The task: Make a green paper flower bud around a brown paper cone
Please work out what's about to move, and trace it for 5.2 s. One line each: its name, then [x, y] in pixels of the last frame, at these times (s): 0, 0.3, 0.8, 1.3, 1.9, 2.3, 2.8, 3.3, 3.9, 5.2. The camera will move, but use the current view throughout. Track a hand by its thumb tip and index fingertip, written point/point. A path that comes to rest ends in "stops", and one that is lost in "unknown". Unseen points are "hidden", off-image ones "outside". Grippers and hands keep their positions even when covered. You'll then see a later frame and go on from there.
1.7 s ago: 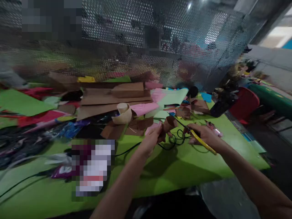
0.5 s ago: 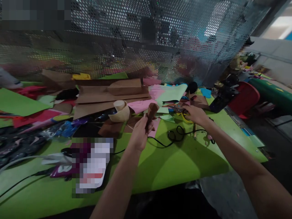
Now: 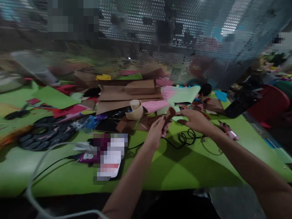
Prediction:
brown paper cone: [169, 116] [167, 114] [174, 118] [181, 116] [182, 118] [182, 118] [181, 116] [177, 119] [176, 120] [180, 119]
left hand: [168, 115]/[168, 124] [164, 114]/[167, 123] [175, 119]/[171, 126] [175, 119]/[174, 128] [175, 122]/[173, 129] [175, 122]/[173, 130] [174, 123]/[173, 117] [173, 124]/[174, 120] [173, 124]/[173, 122] [173, 124]/[174, 122]
right hand: [177, 121]/[174, 116] [173, 118]/[171, 111] [170, 125]/[171, 128] [178, 119]/[177, 121] [178, 123]/[175, 123] [179, 122]/[176, 122] [180, 119]/[179, 119] stops

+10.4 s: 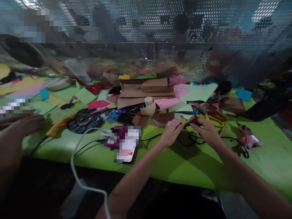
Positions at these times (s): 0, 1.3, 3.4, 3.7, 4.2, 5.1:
brown paper cone: [190, 121] [186, 133] stops
large beige paper sheet: [149, 106] [171, 114] [187, 120] [198, 125] [192, 130] [189, 123]
left hand: [183, 124]/[184, 128] [171, 110]/[165, 106] [183, 119]/[179, 113] [188, 125]/[183, 120] [183, 121]/[179, 117] [182, 114]/[177, 111]
right hand: [190, 124]/[190, 126] [180, 117]/[176, 116] [196, 121]/[195, 120] [208, 114]/[210, 114] [207, 116]/[213, 117] [192, 133]/[193, 123]

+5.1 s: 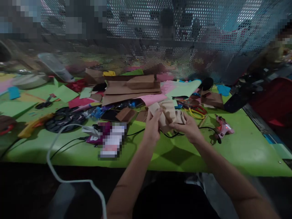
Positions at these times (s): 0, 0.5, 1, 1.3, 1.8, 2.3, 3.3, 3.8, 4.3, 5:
large beige paper sheet: [167, 116] [178, 117] [180, 122] [190, 121] [173, 107] [133, 94] [135, 97] [133, 100] stops
small beige paper piece: hidden hidden hidden hidden hidden hidden [140, 83] [156, 100] [169, 106] [167, 109]
left hand: [162, 108]/[158, 106] [164, 119]/[163, 117] [162, 112]/[157, 104] [133, 95]/[124, 91] [130, 100]/[121, 93] [127, 102]/[125, 96] [135, 101]/[127, 92] [154, 106]/[152, 94] [162, 111]/[166, 103] [164, 108]/[163, 105]
right hand: [171, 125]/[173, 116] [190, 109]/[190, 107] [186, 114]/[190, 120] [193, 115]/[194, 116] [167, 103]/[171, 99] [127, 90]/[132, 89] [136, 80]/[141, 84] [157, 104]/[159, 95] [168, 110]/[168, 101] [172, 104]/[175, 104]

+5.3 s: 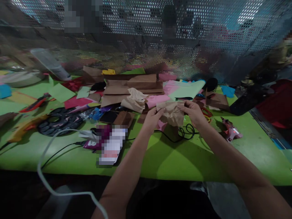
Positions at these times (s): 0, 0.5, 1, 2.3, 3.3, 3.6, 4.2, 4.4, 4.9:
left hand: [168, 108]/[167, 107] [161, 110]/[163, 108] [167, 110]/[163, 104] [167, 112]/[166, 105] [167, 113]/[165, 105] stops

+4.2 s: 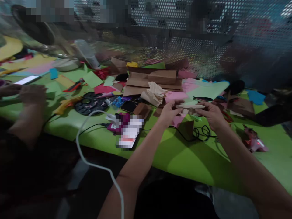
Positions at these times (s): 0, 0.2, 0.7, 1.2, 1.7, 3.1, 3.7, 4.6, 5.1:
brown paper cone: [187, 129] [187, 129] [187, 129] [187, 129] [187, 129] [188, 112] [190, 112] [190, 110] [189, 113]
small beige paper piece: [190, 108] [192, 108] [190, 108] [194, 105] [198, 105] [202, 108] [196, 109] [191, 107] hidden
left hand: [184, 109]/[184, 102] [183, 110]/[185, 102] [182, 109]/[184, 106] [185, 108]/[181, 105] [189, 114]/[184, 108] [190, 116]/[190, 108] [192, 116]/[190, 112] [188, 116]/[187, 112] unknown
right hand: [195, 110]/[196, 106] [197, 110]/[198, 106] [196, 109]/[196, 106] [197, 108]/[198, 100] [201, 103]/[201, 102] [197, 108]/[196, 108] [199, 108]/[199, 108] [192, 114]/[189, 109] [187, 119]/[186, 116]

